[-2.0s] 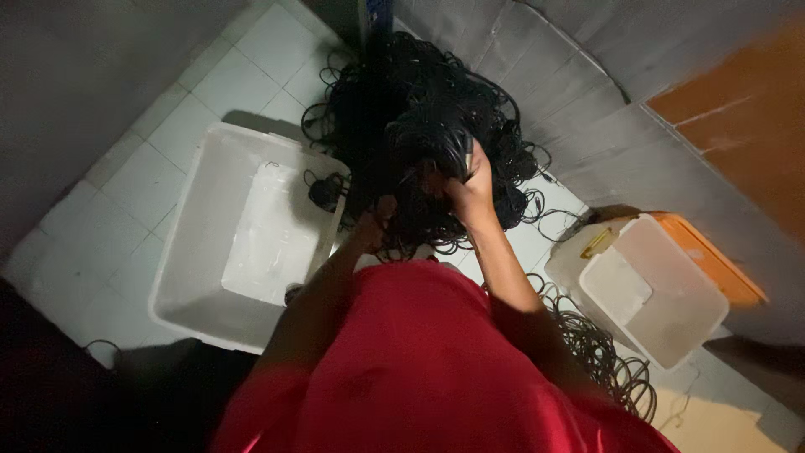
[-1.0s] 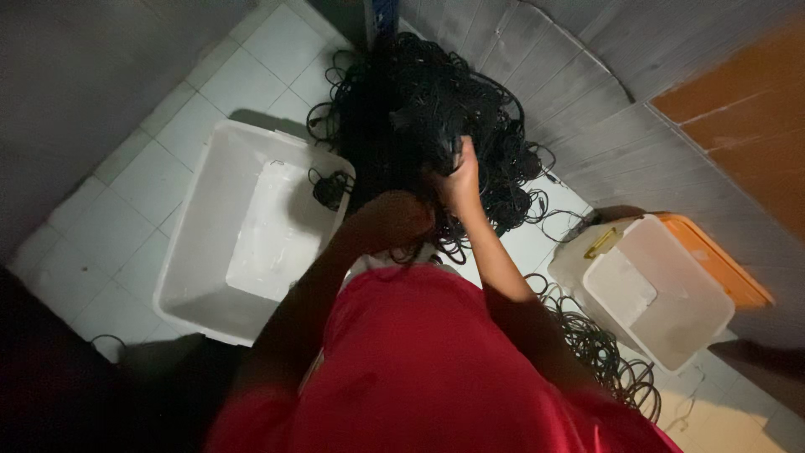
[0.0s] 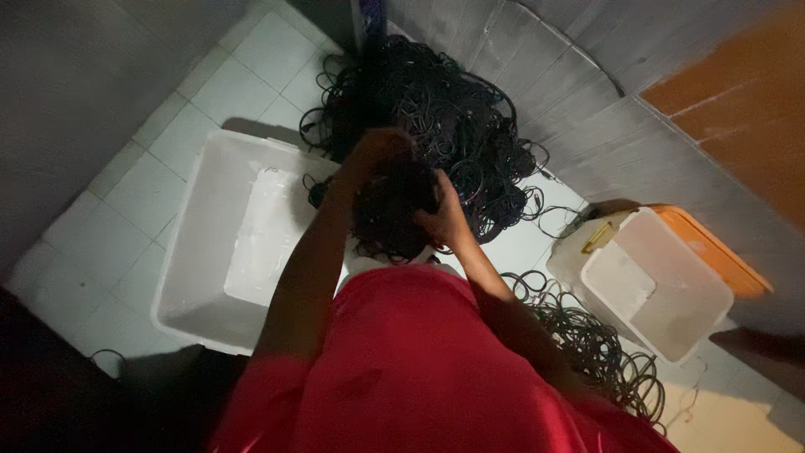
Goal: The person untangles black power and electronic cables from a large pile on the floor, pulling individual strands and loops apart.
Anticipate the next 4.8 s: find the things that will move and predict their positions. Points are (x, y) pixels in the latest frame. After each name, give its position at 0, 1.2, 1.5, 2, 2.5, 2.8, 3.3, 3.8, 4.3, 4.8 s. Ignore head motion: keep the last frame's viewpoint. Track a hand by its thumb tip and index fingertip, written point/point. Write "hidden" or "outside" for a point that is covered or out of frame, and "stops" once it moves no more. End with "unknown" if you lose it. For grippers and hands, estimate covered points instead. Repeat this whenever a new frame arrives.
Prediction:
tangled bunch of black cables: (398, 208) (412, 172) (409, 169) (404, 172) (420, 181) (423, 191) (443, 193) (438, 164) (394, 216) (393, 223)
left hand: (406, 146)/(410, 143) (408, 208)/(411, 196) (408, 202)/(410, 188) (407, 200)/(411, 185) (407, 191)/(409, 169) (409, 190)/(413, 174) (403, 227)/(407, 214) (401, 259)/(401, 249) (401, 234)/(393, 234) (399, 199)/(393, 190)
right hand: (413, 212)/(430, 169) (405, 166)/(427, 150) (396, 172)/(420, 151) (391, 188)/(394, 169) (414, 173)/(415, 162) (416, 194)/(417, 179) (439, 198)/(441, 173) (427, 147)/(444, 129) (405, 223)/(411, 193) (406, 220)/(405, 223)

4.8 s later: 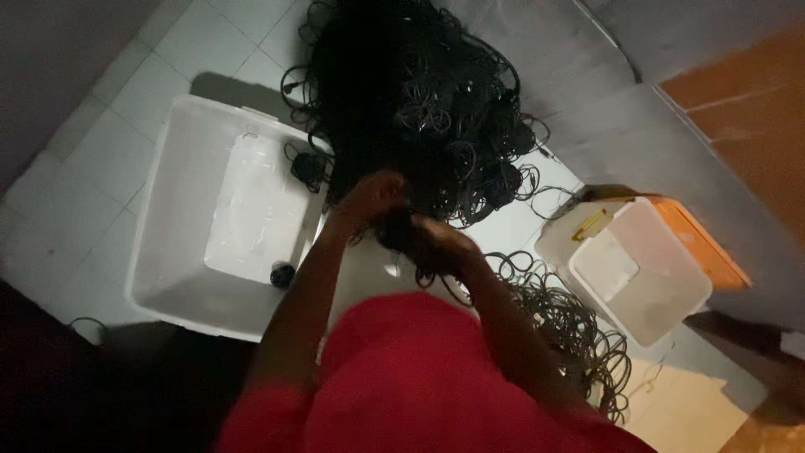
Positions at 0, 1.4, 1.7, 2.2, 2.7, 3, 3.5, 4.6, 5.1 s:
tangled bunch of black cables: (400, 224) (402, 174) (400, 176) (388, 167) (338, 158) (319, 164) (331, 164) (381, 165) (381, 173)
small coil of black cable: (308, 167) (308, 167) (308, 167) (308, 167) (326, 169) (309, 174) (307, 168) (328, 135) (328, 135)
left hand: (410, 203)/(403, 190) (410, 189)/(410, 177) (399, 179)/(398, 167) (392, 161)/(381, 150) (340, 166)/(320, 160) (308, 160)/(294, 156) (299, 157)/(280, 161) (374, 148)/(368, 138) (376, 161)/(374, 161)
right hand: (414, 219)/(411, 219) (407, 166)/(421, 164) (408, 161)/(413, 156) (403, 194)/(403, 181) (345, 168)/(350, 156) (314, 173)/(318, 161) (313, 171)/(312, 162) (393, 161)/(394, 142) (391, 165)/(389, 157)

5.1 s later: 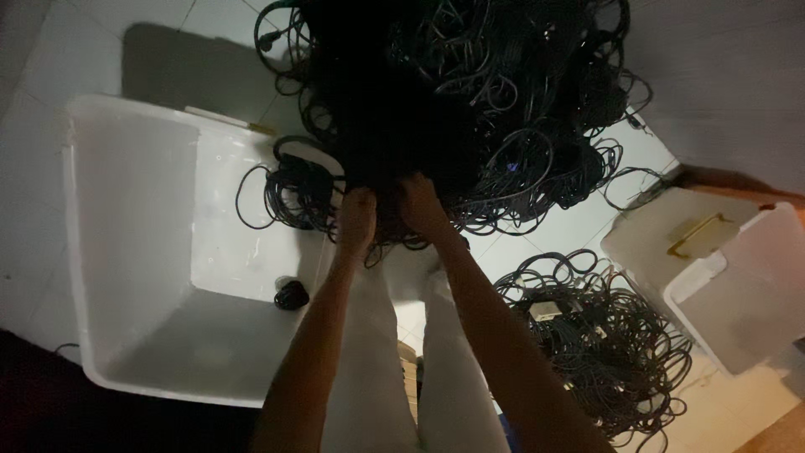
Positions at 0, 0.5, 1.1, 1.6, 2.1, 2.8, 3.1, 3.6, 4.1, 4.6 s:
tangled bunch of black cables: (387, 208) (392, 203) (396, 205) (396, 209) (401, 210) (383, 212) (392, 217) (398, 214) (405, 219) (410, 218)
left hand: (379, 196)/(376, 193) (387, 199)/(380, 198) (373, 188)/(375, 198) (352, 182)/(352, 184) (365, 200)/(352, 191) (384, 230)/(373, 226) (408, 251)/(402, 241) (385, 230)/(376, 238) (391, 237)/(386, 221) (399, 235)/(396, 223)
right hand: (401, 192)/(398, 179) (399, 193)/(402, 191) (415, 221)/(417, 216) (421, 242)/(422, 239) (444, 213)/(446, 209) (388, 216)/(384, 210) (402, 228)/(399, 220) (421, 236)/(423, 222) (438, 223)/(433, 220) (447, 203)/(434, 207)

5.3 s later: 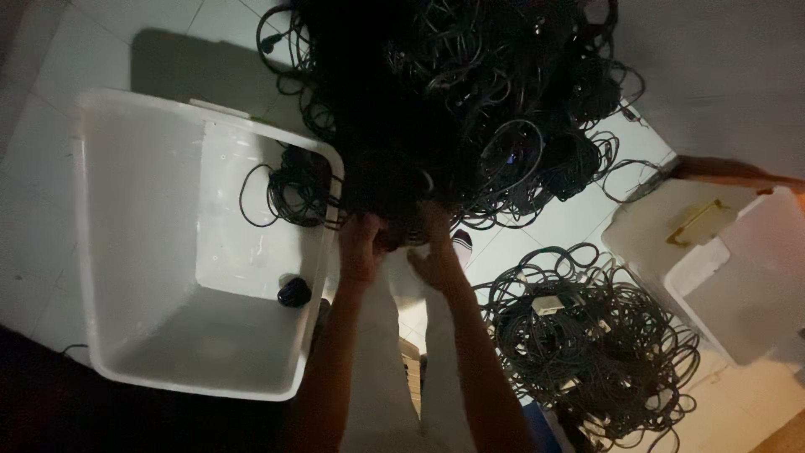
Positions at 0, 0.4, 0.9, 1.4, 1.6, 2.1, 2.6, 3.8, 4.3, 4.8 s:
tangled bunch of black cables: (395, 211) (402, 207) (394, 222) (391, 237) (383, 243) (384, 257) (407, 283) (481, 299) (470, 269) (501, 278)
left hand: (388, 226)/(384, 216) (414, 240)/(389, 203) (353, 217)/(352, 224) (419, 312)/(408, 317) (408, 313)/(405, 310) (404, 237)/(416, 243) (420, 256)/(432, 248) (468, 269)/(470, 273) (433, 257)/(448, 243) (446, 238)/(464, 258)
right hand: (412, 244)/(427, 207) (421, 226)/(418, 217) (441, 257)/(441, 240) (418, 200)/(408, 206) (404, 223)/(398, 220) (381, 298)/(374, 287) (413, 316)/(421, 297) (503, 333)/(472, 288) (497, 284)/(491, 279) (559, 311)/(567, 313)

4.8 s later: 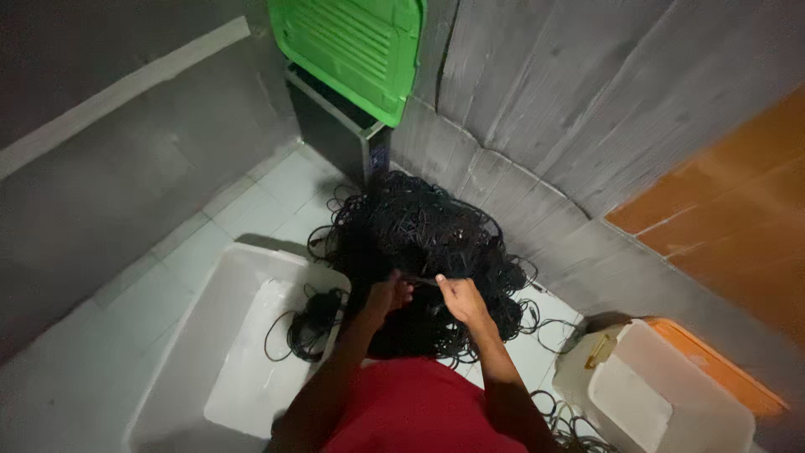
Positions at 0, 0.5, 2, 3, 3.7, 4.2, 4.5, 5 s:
tangled bunch of black cables: (419, 283) (441, 274) (345, 300) (376, 304) (384, 294) (383, 302) stops
left hand: (395, 270)/(406, 290) (446, 290)/(444, 268) (316, 314)/(300, 311) (372, 311)/(372, 308) (380, 290)/(379, 278) (379, 303)/(374, 292) (384, 303)/(379, 293) (369, 297)/(369, 309)
right hand: (436, 277)/(448, 293) (440, 249)/(446, 260) (354, 293)/(355, 295) (382, 315)/(388, 307) (386, 296)/(394, 291) (390, 300)/(395, 291) (401, 295)/(406, 289) (411, 302)/(414, 291)

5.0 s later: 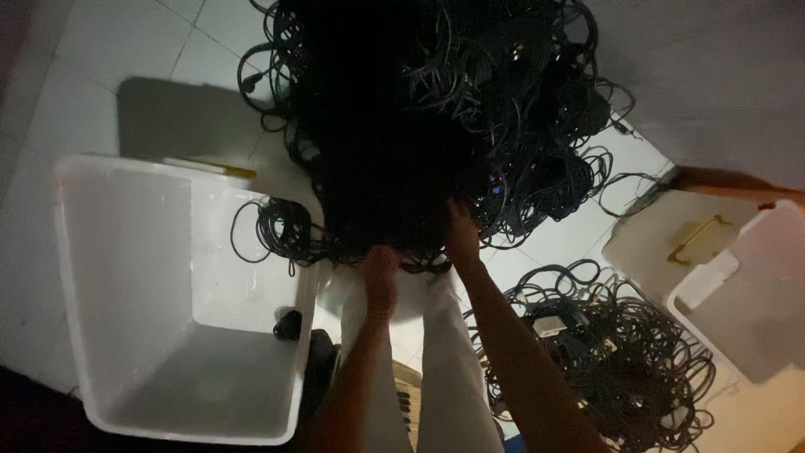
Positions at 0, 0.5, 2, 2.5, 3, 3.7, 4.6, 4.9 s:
tangled bunch of black cables: (409, 233) (415, 234) (440, 318) (464, 323) (425, 266) (412, 227) (404, 215) (403, 217)
left hand: (384, 246)/(386, 262) (403, 247)/(409, 252) (439, 324)/(437, 316) (469, 308)/(470, 291) (406, 275)/(403, 264) (409, 232)/(392, 198) (397, 188)/(400, 184) (396, 197)/(390, 207)
right hand: (446, 218)/(450, 198) (434, 220)/(442, 195) (447, 325)/(452, 305) (478, 323)/(499, 277) (461, 255)/(457, 251) (433, 229)/(446, 213) (406, 231)/(429, 213) (421, 223)/(435, 206)

